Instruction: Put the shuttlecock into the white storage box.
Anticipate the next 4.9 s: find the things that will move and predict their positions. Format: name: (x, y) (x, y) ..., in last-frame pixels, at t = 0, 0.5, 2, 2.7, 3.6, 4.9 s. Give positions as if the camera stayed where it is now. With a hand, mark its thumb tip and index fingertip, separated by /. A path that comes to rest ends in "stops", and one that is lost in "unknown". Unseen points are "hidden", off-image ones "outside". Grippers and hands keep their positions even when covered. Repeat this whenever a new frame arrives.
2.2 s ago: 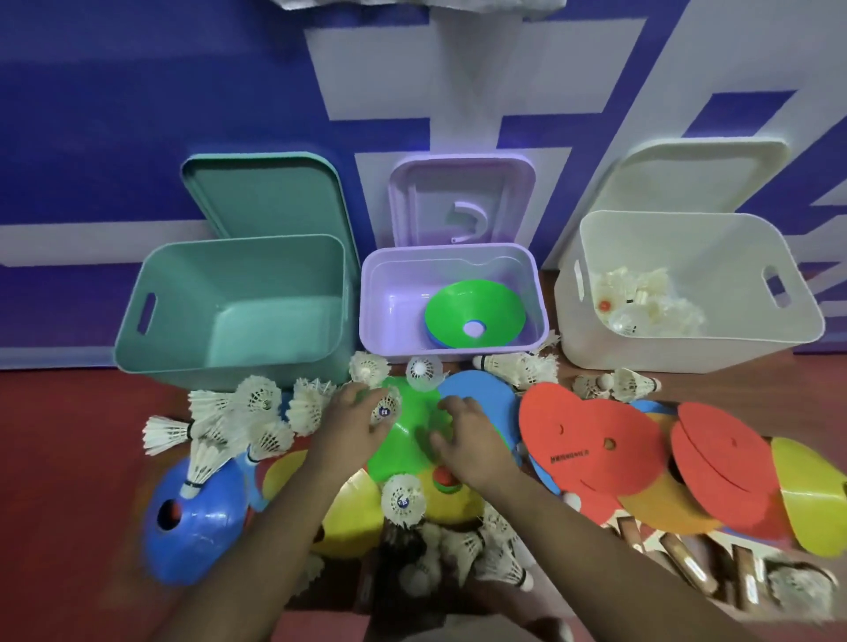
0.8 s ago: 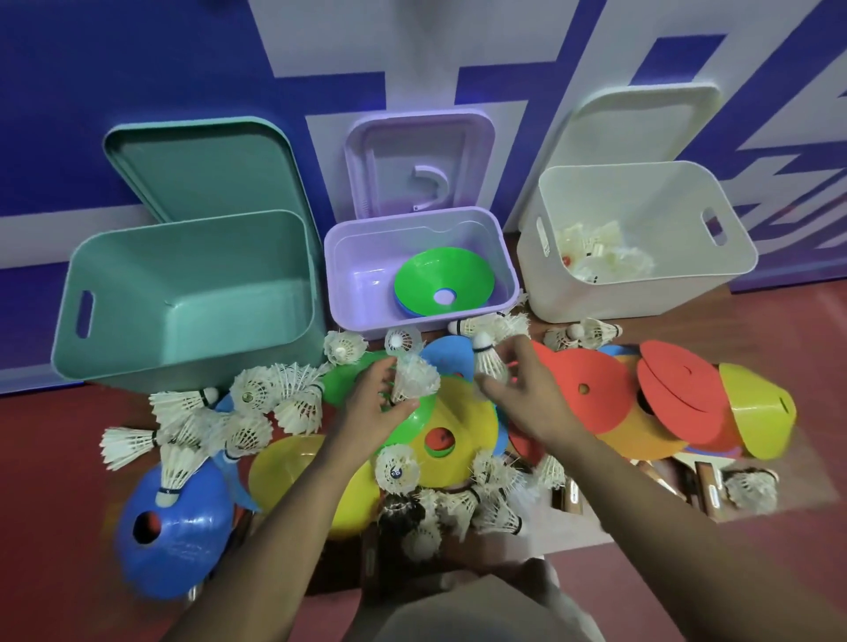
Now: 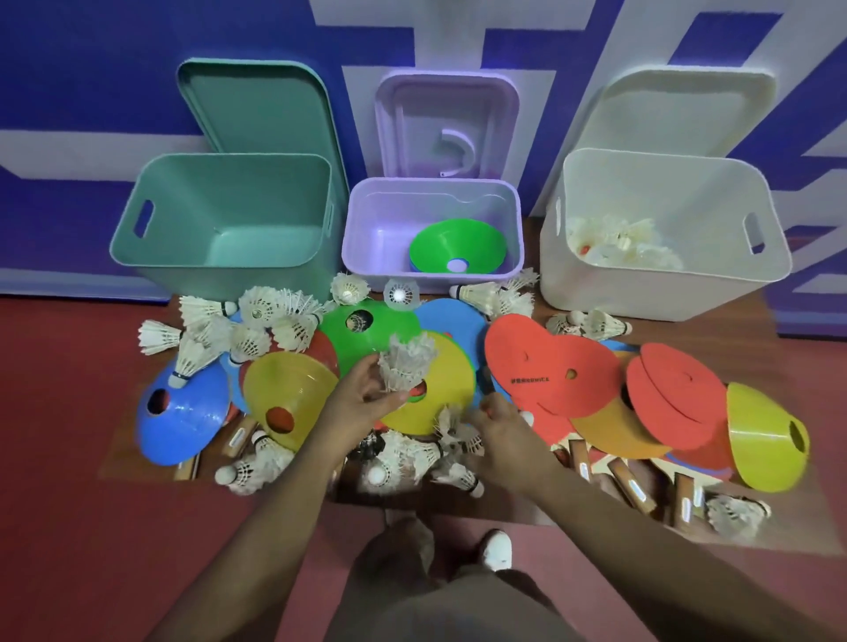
white shuttlecock stack: (404, 364) (424, 372) (499, 323) (598, 277) (637, 238) hidden
white shuttlecock: (459, 432) (505, 360) hidden hidden hidden hidden
white shuttlecock: (514, 439) (514, 439) (535, 410) (685, 256) (680, 237) hidden
left hand: (409, 398)/(393, 358) (425, 402)/(413, 367) (496, 363)/(492, 324) (576, 318)/(583, 278) (614, 248)/(614, 214) (435, 501)/(440, 468)
right hand: (460, 455)/(464, 420) (517, 373)/(514, 371) (555, 412)/(558, 399) (657, 274)/(671, 246) (689, 254)/(693, 239) (479, 492)/(490, 464)

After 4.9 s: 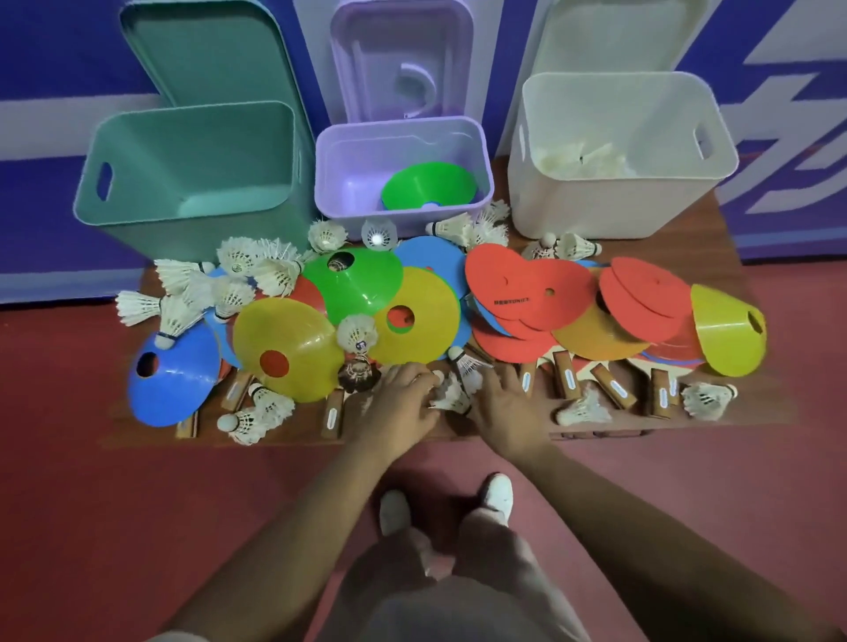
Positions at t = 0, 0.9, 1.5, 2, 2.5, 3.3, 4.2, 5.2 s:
white shuttlecock: (450, 394) (432, 321) (412, 330) (378, 345) (373, 350) (386, 339) (390, 314) (561, 158)
white shuttlecock: (467, 368) (482, 356) (449, 292) (420, 322) (389, 333) (399, 320) (408, 313) (585, 152)
white shuttlecock: (419, 382) (419, 382) (419, 382) (419, 382) (419, 382) (463, 334) (435, 303) (609, 144)
left hand: (435, 415)/(436, 385) (416, 327)/(419, 328) (406, 338)/(407, 320) (369, 356)/(371, 330) (366, 366)/(369, 333) (387, 353)/(385, 321) (390, 326)/(383, 297) (570, 157)/(568, 138)
right hand: (475, 402)/(482, 378) (488, 364)/(493, 354) (457, 304)/(449, 266) (420, 327)/(410, 293) (416, 327)/(412, 333) (467, 353)/(476, 349) (428, 311)/(428, 332) (638, 147)/(627, 132)

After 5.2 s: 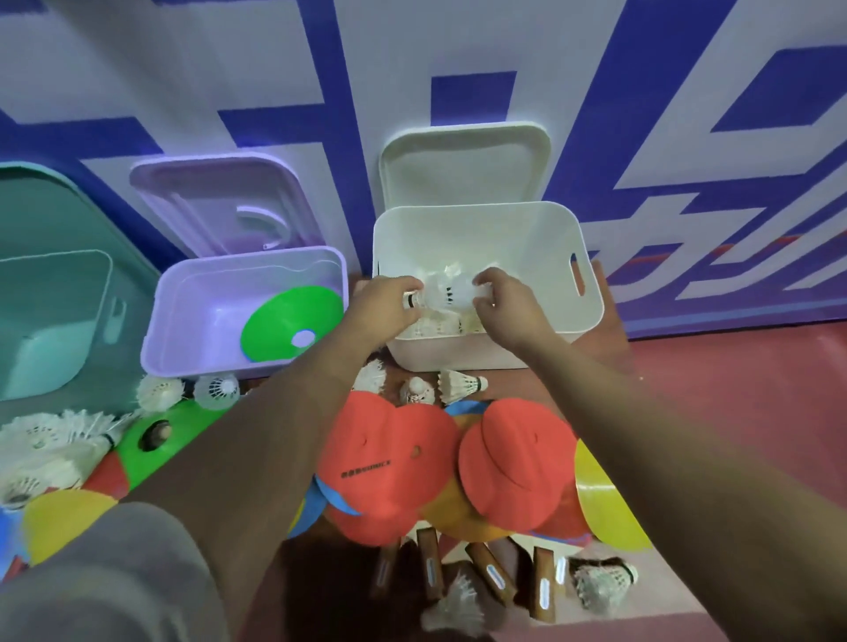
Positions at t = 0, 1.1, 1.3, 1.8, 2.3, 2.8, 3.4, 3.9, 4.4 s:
white shuttlecock: hidden (188, 628) (213, 626) (190, 632) (201, 622) (228, 595) (169, 581) (203, 568) (214, 571)
white shuttlecock: (184, 601) (184, 601) (184, 601) (177, 612) (217, 597) (167, 618) hidden hidden hidden
white shuttlecock: hidden (106, 594) (106, 594) (106, 594) (106, 594) (106, 594) (179, 578) (194, 597) (143, 581)
left hand: (419, 309)/(420, 284) outside/(172, 618) outside/(199, 611) outside outside outside/(189, 612) outside/(126, 588) (165, 638)/(161, 574) (184, 629)/(172, 573)
right hand: (487, 302)/(479, 282) (201, 621)/(211, 570) (209, 610)/(225, 565) (192, 599)/(219, 603) (248, 588)/(241, 595) (186, 617)/(195, 620) (203, 587)/(219, 575) (254, 559)/(244, 569) (207, 549)/(205, 560)

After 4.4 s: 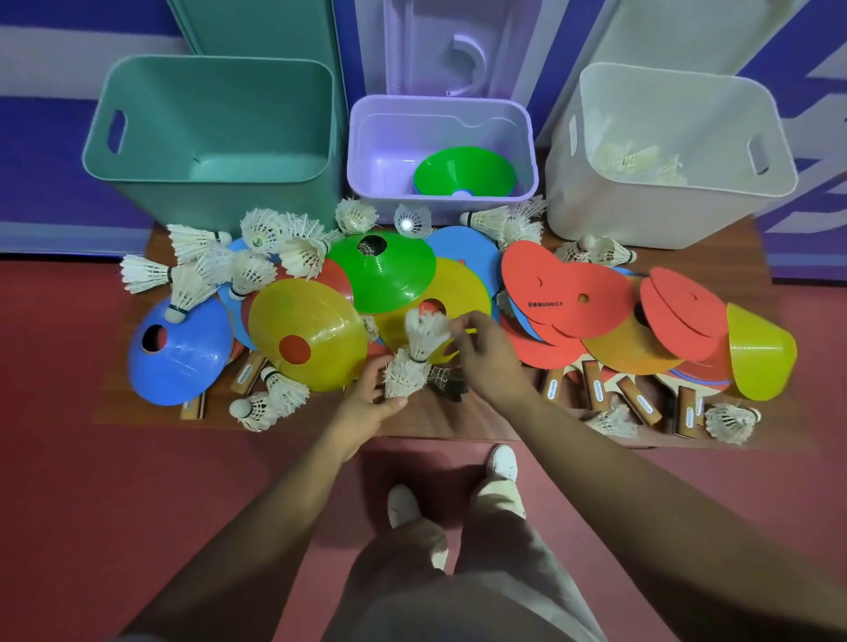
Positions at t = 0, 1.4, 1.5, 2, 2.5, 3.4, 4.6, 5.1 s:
white shuttlecock: (404, 375) (494, 240) (515, 217) (644, 137) (611, 162) stops
white shuttlecock: (426, 334) (545, 209) (579, 190) (734, 121) hidden hidden hidden hidden
black shuttlecock: (447, 381) (588, 185) (609, 166) (708, 139) (654, 152) stops
white shuttlecock: (576, 252) (576, 252) (576, 252) (576, 252) (576, 252) (576, 252) (533, 236) (551, 238)
white shuttlecock: (611, 252) (611, 252) (611, 252) (611, 252) (611, 252) (619, 252) (595, 255) (638, 194)
left hand: (407, 401)/(397, 357) (498, 270)/(499, 223) (524, 246)/(525, 195) (679, 137)/(671, 113) (640, 147)/(630, 124) (536, 222)/(529, 214) (572, 233)/(554, 204) (595, 243)/(588, 205)
right hand: (456, 327)/(454, 336) (601, 200)/(601, 202) (630, 184)/(630, 187) (758, 122)/(760, 105) (728, 164)/(734, 143) (581, 252)/(573, 251) (600, 256)/(614, 245) (677, 187)/(670, 188)

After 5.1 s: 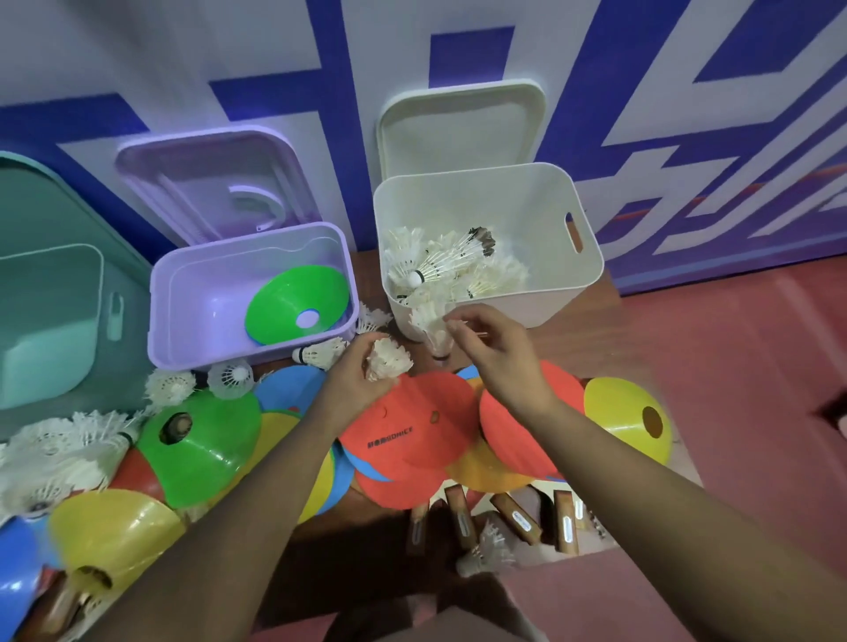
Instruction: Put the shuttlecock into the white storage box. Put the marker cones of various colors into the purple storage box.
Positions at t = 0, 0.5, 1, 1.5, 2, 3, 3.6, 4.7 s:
white shuttlecock: (388, 359) (433, 280) (471, 262) hidden hidden hidden hidden hidden
white shuttlecock: (431, 326) (470, 262) (511, 262) hidden hidden hidden hidden hidden
stack of flat red marker discs: (529, 421) (529, 421) (529, 421) (529, 421) (536, 410) (471, 413) (382, 414) (343, 400)
left hand: (404, 382)/(391, 339) (460, 305)/(448, 262) (489, 283)/(481, 239) (494, 404)/(496, 395) (495, 410)/(492, 399) (438, 401)/(414, 385) (358, 436)/(343, 397) (310, 418)/(308, 390)
right hand: (451, 326)/(446, 327) (501, 281)/(496, 281) (539, 268)/(541, 254) (592, 397)/(590, 381) (541, 484)/(543, 413) (504, 406)/(499, 392) (403, 425)/(416, 398) (373, 368)/(370, 366)

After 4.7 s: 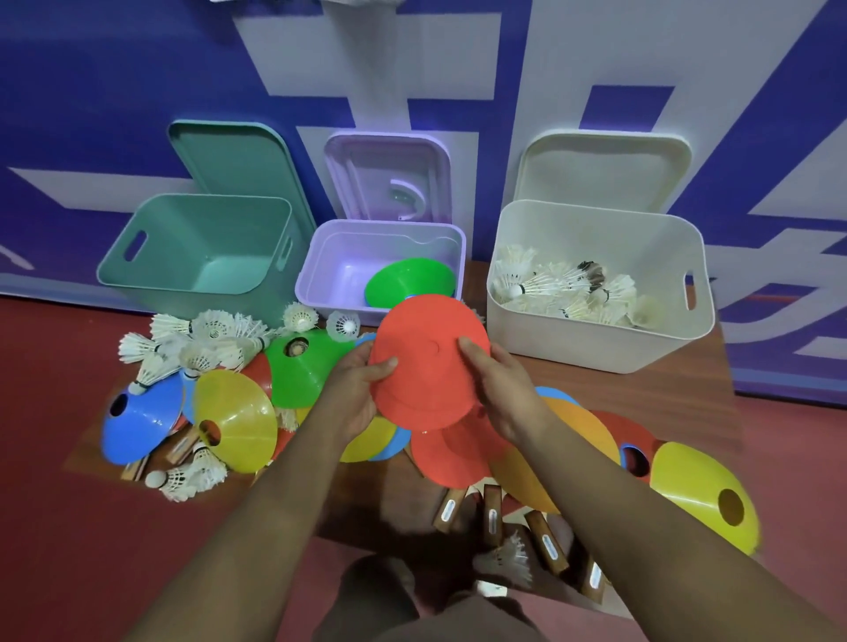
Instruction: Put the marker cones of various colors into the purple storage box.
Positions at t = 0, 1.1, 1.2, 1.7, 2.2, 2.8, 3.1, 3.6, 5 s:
stack of flat red marker discs: (427, 361) (357, 280) (359, 280) (373, 294) stops
green marker cone: (307, 365) (307, 365) (307, 365) (307, 365) (308, 369) (321, 366) (343, 353) (356, 403) (438, 376)
yellow marker cone: (364, 437) (364, 437) (364, 437) (364, 437) (364, 437) (364, 437) (364, 437) (347, 427) (429, 394)
left hand: (399, 364)/(404, 343) (317, 262)/(323, 238) (323, 262)/(326, 240) (347, 280)/(347, 258) (318, 334)/(322, 325) (310, 350)/(314, 330) (304, 321)/(301, 305) (333, 391)/(320, 364) (406, 362)/(427, 357)
right hand: (461, 341)/(457, 343) (373, 276)/(383, 267) (371, 277)/(378, 273) (392, 281)/(406, 272) (370, 351)/(385, 345) (348, 343)/(346, 355) (377, 339)/(375, 335) (377, 401)/(388, 407) (440, 437)/(449, 402)

